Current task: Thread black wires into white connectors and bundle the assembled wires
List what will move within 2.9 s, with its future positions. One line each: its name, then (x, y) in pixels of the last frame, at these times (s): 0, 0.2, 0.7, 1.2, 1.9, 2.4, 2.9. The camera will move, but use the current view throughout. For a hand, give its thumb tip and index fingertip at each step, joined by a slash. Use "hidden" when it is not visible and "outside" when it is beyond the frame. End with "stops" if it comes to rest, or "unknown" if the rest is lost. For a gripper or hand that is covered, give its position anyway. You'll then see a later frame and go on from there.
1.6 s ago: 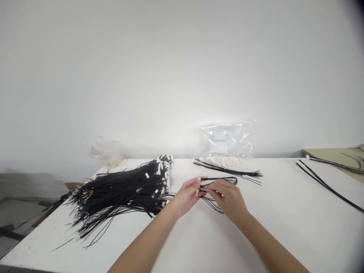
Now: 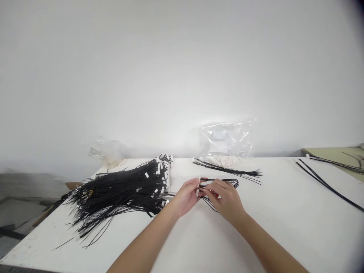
black wire harness with white connectors: (220, 190) (218, 190) (218, 195) (235, 176) (305, 176) (343, 188) (330, 189)
left hand: (199, 179)/(207, 180) (197, 178)/(205, 177) (198, 183)/(204, 181) (193, 182)/(190, 171) (201, 190)/(201, 178) (204, 192)/(205, 181) (201, 189)/(203, 181)
right hand: (209, 189)/(207, 193) (210, 187)/(208, 189) (216, 181)/(216, 179) (262, 165)/(250, 159) (342, 177)/(301, 171) (359, 187)/(339, 181) (325, 181)/(311, 181)

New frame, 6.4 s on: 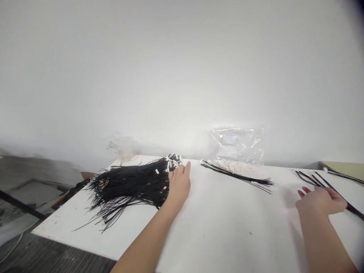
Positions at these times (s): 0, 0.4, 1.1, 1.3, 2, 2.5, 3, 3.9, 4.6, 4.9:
black wire harness with white connectors: hidden (161, 188) (173, 191) (175, 191) (181, 188) (194, 180) (246, 184) (292, 214) stops
black wire harness with white connectors: hidden hidden hidden hidden hidden hidden hidden (190, 175) (168, 160) (163, 167)
left hand: (186, 174)/(190, 163) (201, 191)/(211, 175) (206, 193)/(221, 190) (210, 196)/(219, 187) (217, 204)/(235, 205) (216, 202)/(228, 192) (211, 198)/(215, 189) (188, 179)/(196, 173) (184, 166)/(174, 156) (172, 161)/(174, 162)
right hand: (315, 192)/(329, 193) (302, 181)/(315, 180) (215, 194)/(211, 191) (212, 193)/(210, 195) unknown

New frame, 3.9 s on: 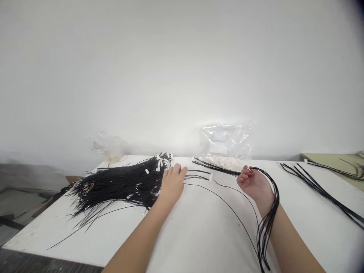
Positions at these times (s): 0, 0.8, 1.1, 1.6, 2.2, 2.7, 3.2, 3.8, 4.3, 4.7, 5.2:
black wire harness with white connectors: (179, 174) (156, 159) (150, 167) (187, 186) (204, 200) (204, 196) (209, 208) (163, 162) (134, 157) (72, 190) (110, 182)
left hand: (177, 177)/(185, 171) (173, 165)/(163, 155) (159, 161)/(163, 161) (194, 186)/(198, 183) (207, 200)/(213, 198) (205, 194)/(202, 197) (211, 201)/(210, 203) (160, 165)/(176, 168) (133, 154)/(140, 149) (67, 183)/(110, 164) (133, 165)/(131, 169)

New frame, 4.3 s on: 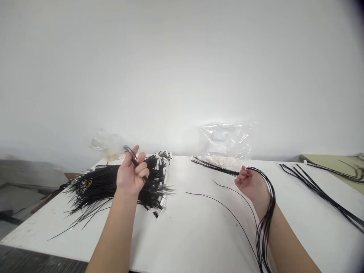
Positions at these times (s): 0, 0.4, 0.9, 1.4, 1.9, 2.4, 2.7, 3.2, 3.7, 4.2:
black wire harness with white connectors: (271, 206) (270, 207) (270, 207) (257, 214) (233, 223) (221, 215) (212, 211) (208, 202) (215, 207) (215, 204)
black wire harness with white connectors: (132, 155) (66, 188) (107, 181) hidden hidden hidden hidden hidden hidden hidden
left hand: (130, 152)/(138, 147) (62, 181)/(107, 162) (130, 164)/(129, 168) (196, 184)/(198, 182) (225, 235)/(234, 212) (235, 269)/(255, 269) (242, 268)/outside (193, 174)/(199, 176) (210, 190)/(210, 188) (201, 183)/(203, 183)
right hand: (243, 171)/(245, 168) (243, 171)/(244, 168) (243, 171)/(244, 169) (236, 163)/(233, 165) (223, 168)/(223, 170) (220, 170)/(220, 172) (218, 174)/(219, 176) (221, 168)/(224, 173) (220, 173)/(214, 170) (216, 174)/(213, 167)

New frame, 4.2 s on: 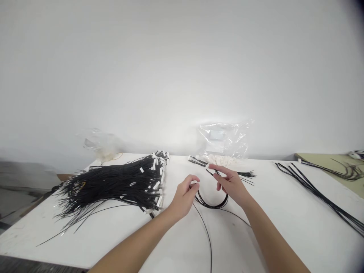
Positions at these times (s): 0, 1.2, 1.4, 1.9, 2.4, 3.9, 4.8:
black wire harness with white connectors: (213, 205) (208, 183) (206, 176) (207, 175) (208, 174) (206, 171) (205, 171)
left hand: (198, 183)/(200, 183) (183, 168)/(187, 172) stops
right hand: (214, 174)/(210, 167) (213, 180)/(210, 168) (214, 182)/(209, 178) (214, 185)/(210, 183) (215, 185)/(211, 182) (215, 183)/(213, 171) (219, 175)/(219, 163)

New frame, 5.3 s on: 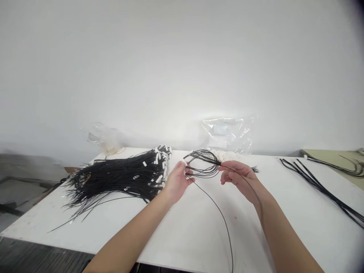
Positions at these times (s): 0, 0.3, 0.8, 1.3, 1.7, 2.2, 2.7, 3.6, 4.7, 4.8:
right hand: (229, 171)/(223, 164) (222, 168)/(219, 169) (214, 176)/(213, 177) (238, 156)/(235, 153) (243, 156)/(243, 152) (234, 158)/(235, 153) (227, 162)/(231, 153) (221, 168)/(219, 168) (222, 174)/(215, 162) (222, 174)/(219, 155)

